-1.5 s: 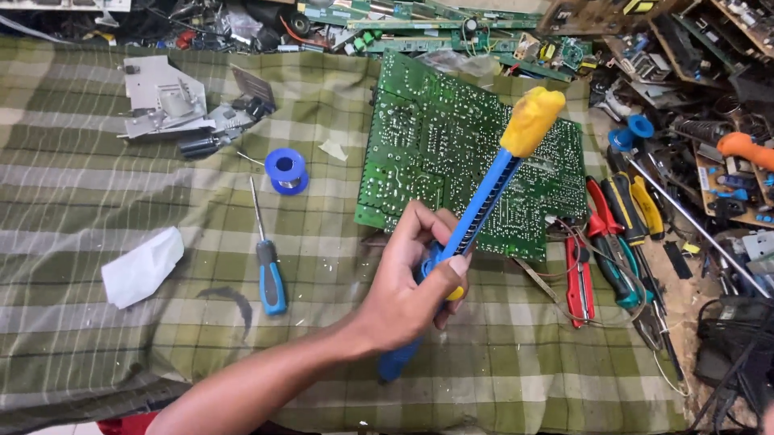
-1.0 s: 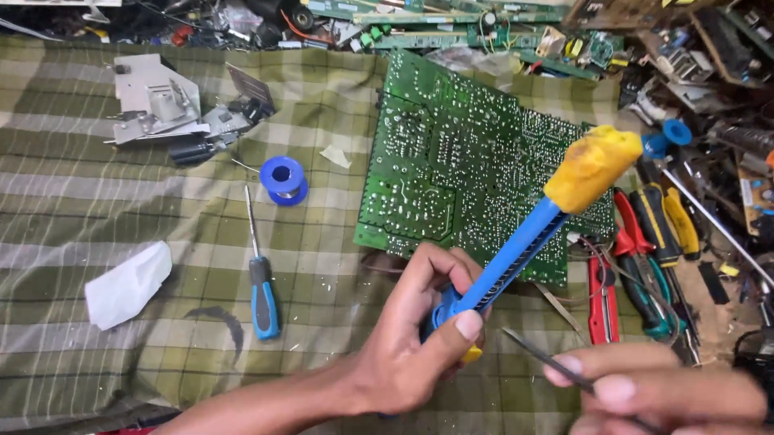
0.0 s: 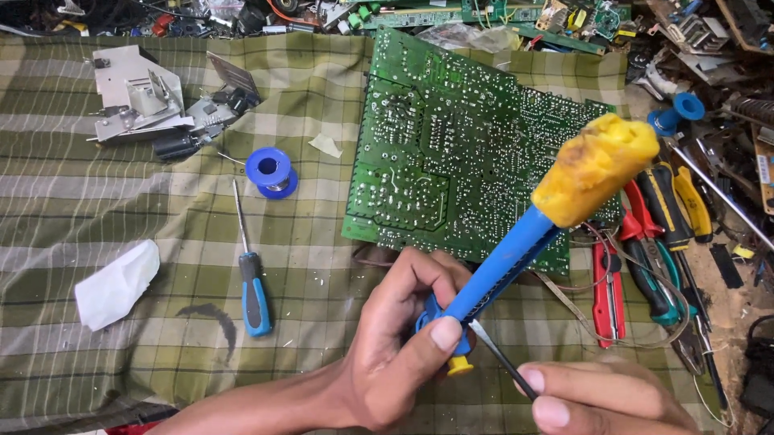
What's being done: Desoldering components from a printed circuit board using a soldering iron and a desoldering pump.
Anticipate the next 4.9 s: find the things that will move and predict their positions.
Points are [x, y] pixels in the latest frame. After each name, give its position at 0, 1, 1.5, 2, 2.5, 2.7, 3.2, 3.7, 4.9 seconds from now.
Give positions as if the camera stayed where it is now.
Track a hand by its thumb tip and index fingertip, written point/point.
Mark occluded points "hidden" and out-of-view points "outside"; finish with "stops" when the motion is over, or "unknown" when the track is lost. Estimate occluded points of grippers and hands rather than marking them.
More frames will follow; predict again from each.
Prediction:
blue desoldering pump with yellow cap: [481, 290] [488, 291] [486, 292] [475, 282] [471, 278] [472, 277] [447, 269] [448, 271] [463, 277]
green-handled flathead screwdriver: [526, 387] [526, 387] [526, 392] [517, 380] [515, 379] [512, 377] [491, 373] [519, 381] [548, 395]
left hand: [450, 328]/[448, 312] [455, 335]/[451, 315] [460, 340]/[452, 317] [459, 324]/[448, 308] [451, 320]/[445, 306] [452, 320]/[446, 306] [423, 307]/[424, 301] [435, 316]/[427, 307] [455, 328]/[441, 303]
right hand: [560, 434]/[544, 402] [543, 422]/[540, 398] [543, 434]/[551, 409] [523, 400]/[534, 396] [519, 394]/[536, 392] [517, 398]/[528, 385] [510, 419]/[502, 379] [545, 415]/[527, 371] [553, 434]/outside

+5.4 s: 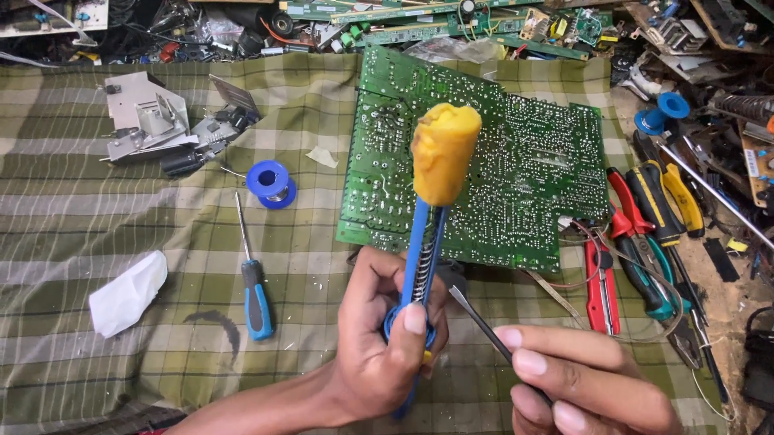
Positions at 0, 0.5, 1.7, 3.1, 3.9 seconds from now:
blue desoldering pump with yellow cap: [420, 272] [403, 268] [484, 301] [439, 280] [448, 279]
green-handled flathead screwdriver: [522, 372] [512, 372] [608, 357] [675, 367] [580, 376]
left hand: [417, 310]/[403, 303] [405, 300]/[398, 292] [454, 351]/[461, 296] [431, 322]/[417, 296] [433, 329]/[432, 304]
right hand: [528, 404]/[562, 401] [520, 401]/[546, 393] [573, 335]/[564, 296] [690, 356]/[637, 333] [579, 404]/[608, 380]

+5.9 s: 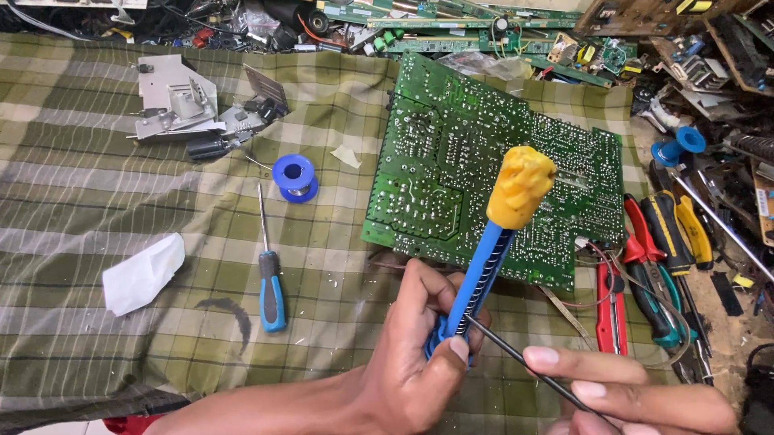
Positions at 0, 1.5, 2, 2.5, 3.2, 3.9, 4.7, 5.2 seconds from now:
green-handled flathead screwdriver: [580, 404] [564, 405] [533, 410] [530, 411] [531, 405] [586, 420] stops
left hand: [458, 338]/[447, 318] [499, 352]/[460, 312] [495, 352]/[454, 311] [491, 351]/[452, 311] [495, 354]/[453, 317] [503, 355]/[460, 318] [505, 353]/[468, 312] [504, 348]/[466, 310]
right hand: outside/[584, 388] outside/[581, 411] [553, 430]/[523, 390] [545, 422]/[520, 387] [553, 420]/[528, 410] [579, 412]/[583, 405] unknown

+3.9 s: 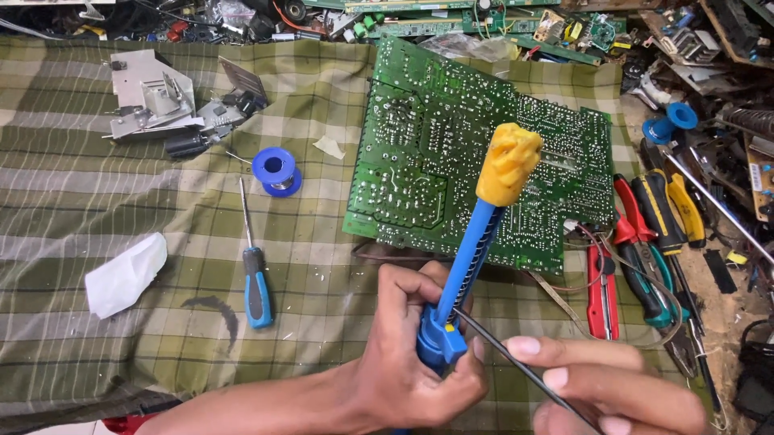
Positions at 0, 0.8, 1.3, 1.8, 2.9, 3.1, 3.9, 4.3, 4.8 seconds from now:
blue desoldering pump with yellow cap: [460, 280] [462, 275] [460, 274] [460, 273] [461, 275] [461, 275] [460, 278] [476, 297] [472, 290]
green-handled flathead screwdriver: [566, 406] [568, 403] [569, 402] [547, 400] [550, 399] [565, 402] [608, 399] [626, 372] [621, 351]
left hand: [479, 344]/[435, 308] [482, 342]/[443, 302] [481, 337]/[442, 299] [479, 338]/[438, 298] [475, 338]/[433, 301] [479, 338]/[435, 303] [478, 335]/[434, 303] [486, 348]/[447, 316] [489, 340]/[453, 315]

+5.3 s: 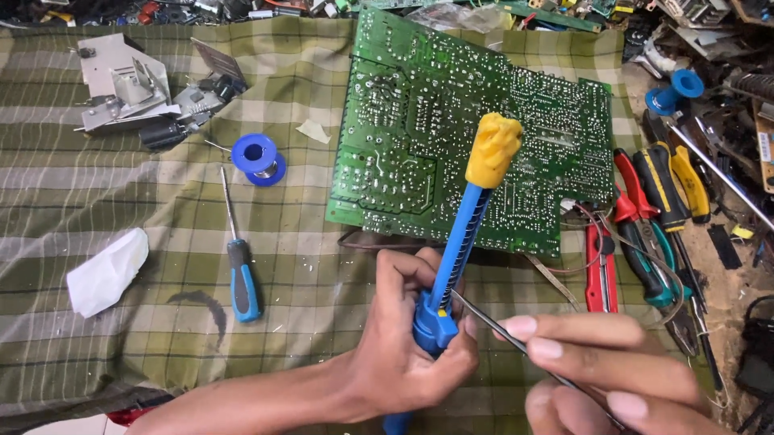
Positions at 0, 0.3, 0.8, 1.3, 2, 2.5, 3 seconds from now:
blue desoldering pump with yellow cap: [450, 271] [446, 268] [440, 256] [441, 264] [514, 302] [510, 297] [516, 316]
green-handled flathead screwdriver: [593, 402] [590, 394] [590, 388] [572, 395] [627, 270] [612, 269] [613, 269]
left hand: [471, 323]/[431, 295] [467, 318]/[427, 291] [463, 319]/[428, 272] [464, 320]/[426, 282] [513, 372]/[488, 310] [497, 322]/[488, 308] [493, 349]/[485, 330]
right hand: [547, 399]/[618, 396] [547, 402]/[610, 396] [561, 392]/[585, 376] [559, 395]/[594, 398] [579, 252]/[543, 249] [559, 251]/[575, 236] [579, 271]/[561, 258]

